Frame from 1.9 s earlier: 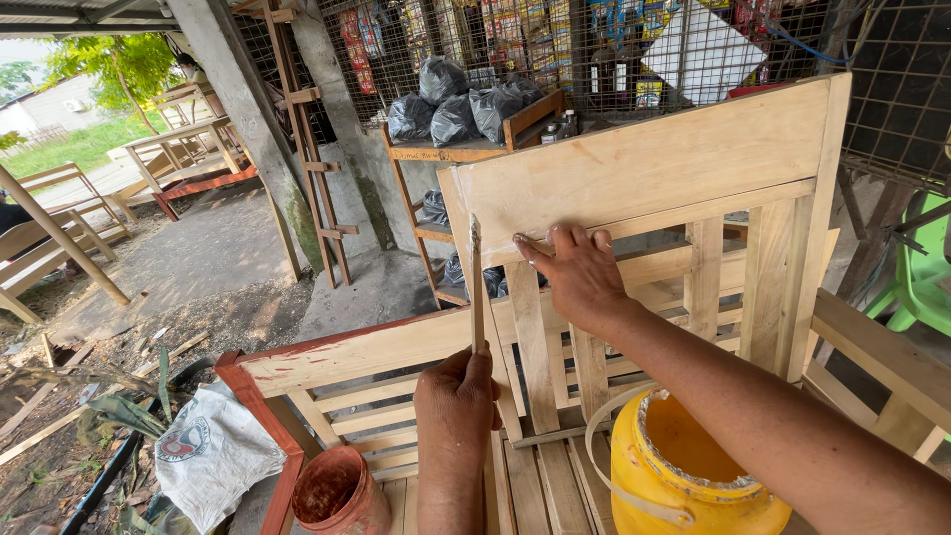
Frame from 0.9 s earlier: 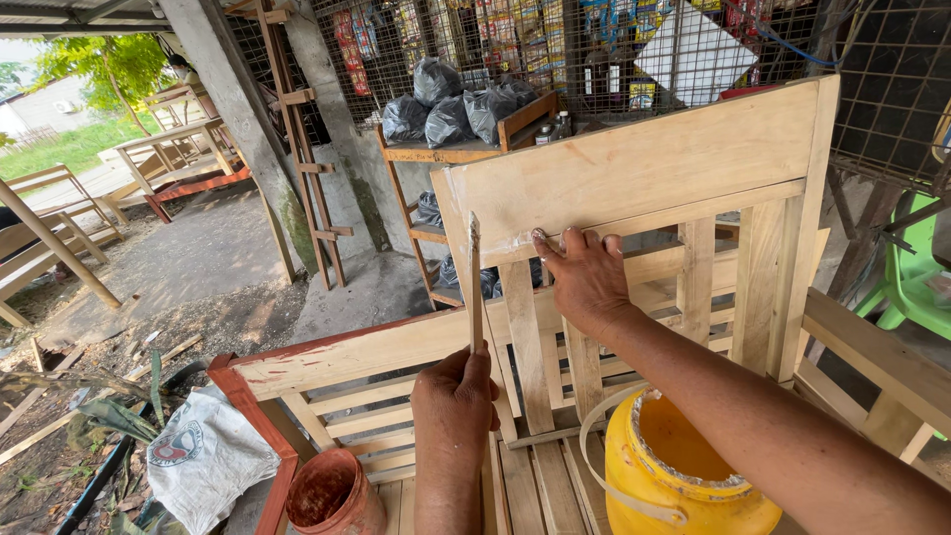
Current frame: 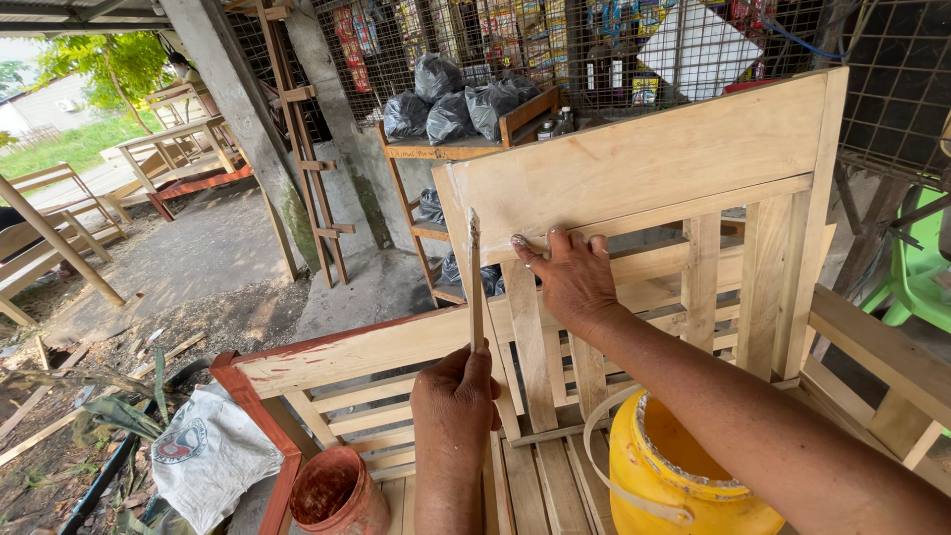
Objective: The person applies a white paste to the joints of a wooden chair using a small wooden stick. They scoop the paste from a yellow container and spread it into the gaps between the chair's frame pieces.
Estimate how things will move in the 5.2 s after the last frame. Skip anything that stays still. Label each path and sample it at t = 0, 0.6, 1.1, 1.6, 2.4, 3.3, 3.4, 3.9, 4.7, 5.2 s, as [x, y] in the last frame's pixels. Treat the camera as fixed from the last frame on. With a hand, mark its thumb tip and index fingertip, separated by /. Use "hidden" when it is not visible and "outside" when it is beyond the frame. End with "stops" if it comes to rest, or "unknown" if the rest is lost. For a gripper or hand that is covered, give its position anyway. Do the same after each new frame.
flat wooden stick: [477, 318] [471, 319] [480, 317] [495, 318] [536, 335] [507, 334] stops
left hand: [483, 343]/[499, 364] [477, 344]/[493, 356] [485, 342]/[495, 352] [502, 345]/[514, 353] [533, 356]/[553, 372] [506, 355]/[529, 370] stops
right hand: [549, 269]/[517, 248] [518, 297]/[491, 279] [522, 298]/[490, 271] [571, 266]/[556, 228] [602, 264]/[538, 248] [588, 268]/[547, 232] [584, 266]/[546, 231] [591, 272]/[558, 230] [586, 274]/[556, 231] [575, 279]/[537, 238]

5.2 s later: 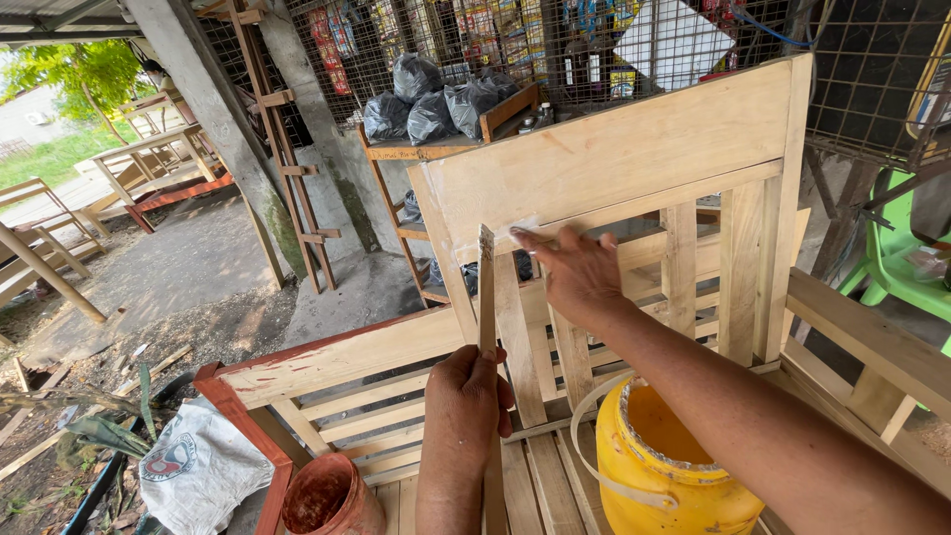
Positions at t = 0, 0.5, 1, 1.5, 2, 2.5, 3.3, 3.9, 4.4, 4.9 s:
flat wooden stick: [487, 327] [490, 326] [480, 326] [482, 327] [463, 325] [473, 324] [541, 329] [512, 321] [515, 321] [522, 320]
left hand: [488, 351]/[511, 363] [491, 348]/[515, 360] [480, 349]/[504, 358] [483, 351]/[507, 359] [464, 350]/[488, 355] [476, 352]/[499, 355] [533, 347]/[551, 336] [506, 345]/[523, 331] [509, 344]/[523, 332] [514, 342]/[535, 344]
right hand: [556, 272]/[517, 233] [565, 272]/[560, 214] [538, 276]/[511, 241] [580, 280]/[565, 215] [553, 266]/[555, 223] [500, 284]/[493, 246] [609, 271]/[564, 248] [590, 264]/[552, 224] [577, 269]/[540, 233] [598, 257]/[576, 222]

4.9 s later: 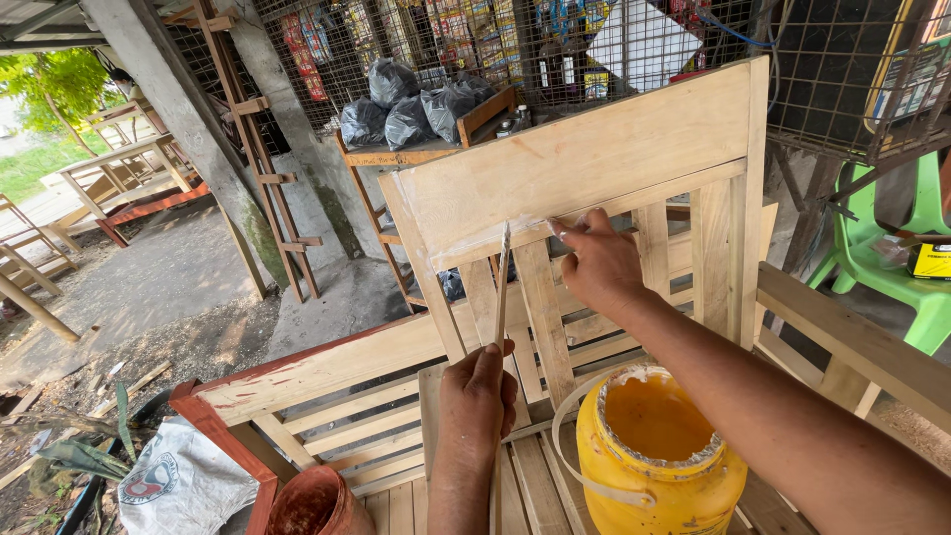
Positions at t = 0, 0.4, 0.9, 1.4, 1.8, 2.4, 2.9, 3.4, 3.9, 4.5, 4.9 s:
flat wooden stick: [499, 324] [506, 332] [518, 330] [519, 329] [525, 330] [515, 332] [510, 330] stops
left hand: [492, 346]/[514, 347] [520, 357]/[515, 349] [531, 359]/[524, 341] [534, 362]/[517, 338] [537, 366]/[517, 343] [529, 365]/[506, 341] [523, 364]/[496, 339] stops
right hand: [574, 258]/[551, 224] [585, 248]/[541, 224] [568, 262]/[515, 250] [566, 250]/[517, 236] [564, 248]/[515, 253] [585, 248]/[537, 224] [580, 251]/[545, 224] [562, 261]/[536, 228] [572, 273]/[555, 219] [545, 273]/[526, 235] [562, 265]/[529, 222]

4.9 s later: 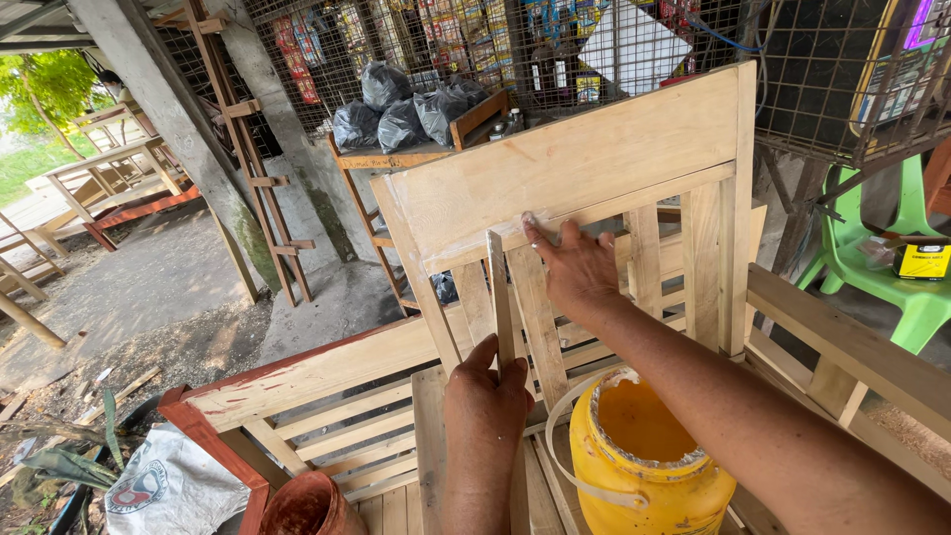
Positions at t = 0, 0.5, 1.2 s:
flat wooden stick: [502, 330] [543, 351] [592, 319]
left hand: [518, 365]/[491, 343] [537, 374]/[547, 354] [617, 399]/[639, 376]
right hand: [560, 268]/[526, 224] [587, 290]/[543, 260] [651, 400]/[646, 377]

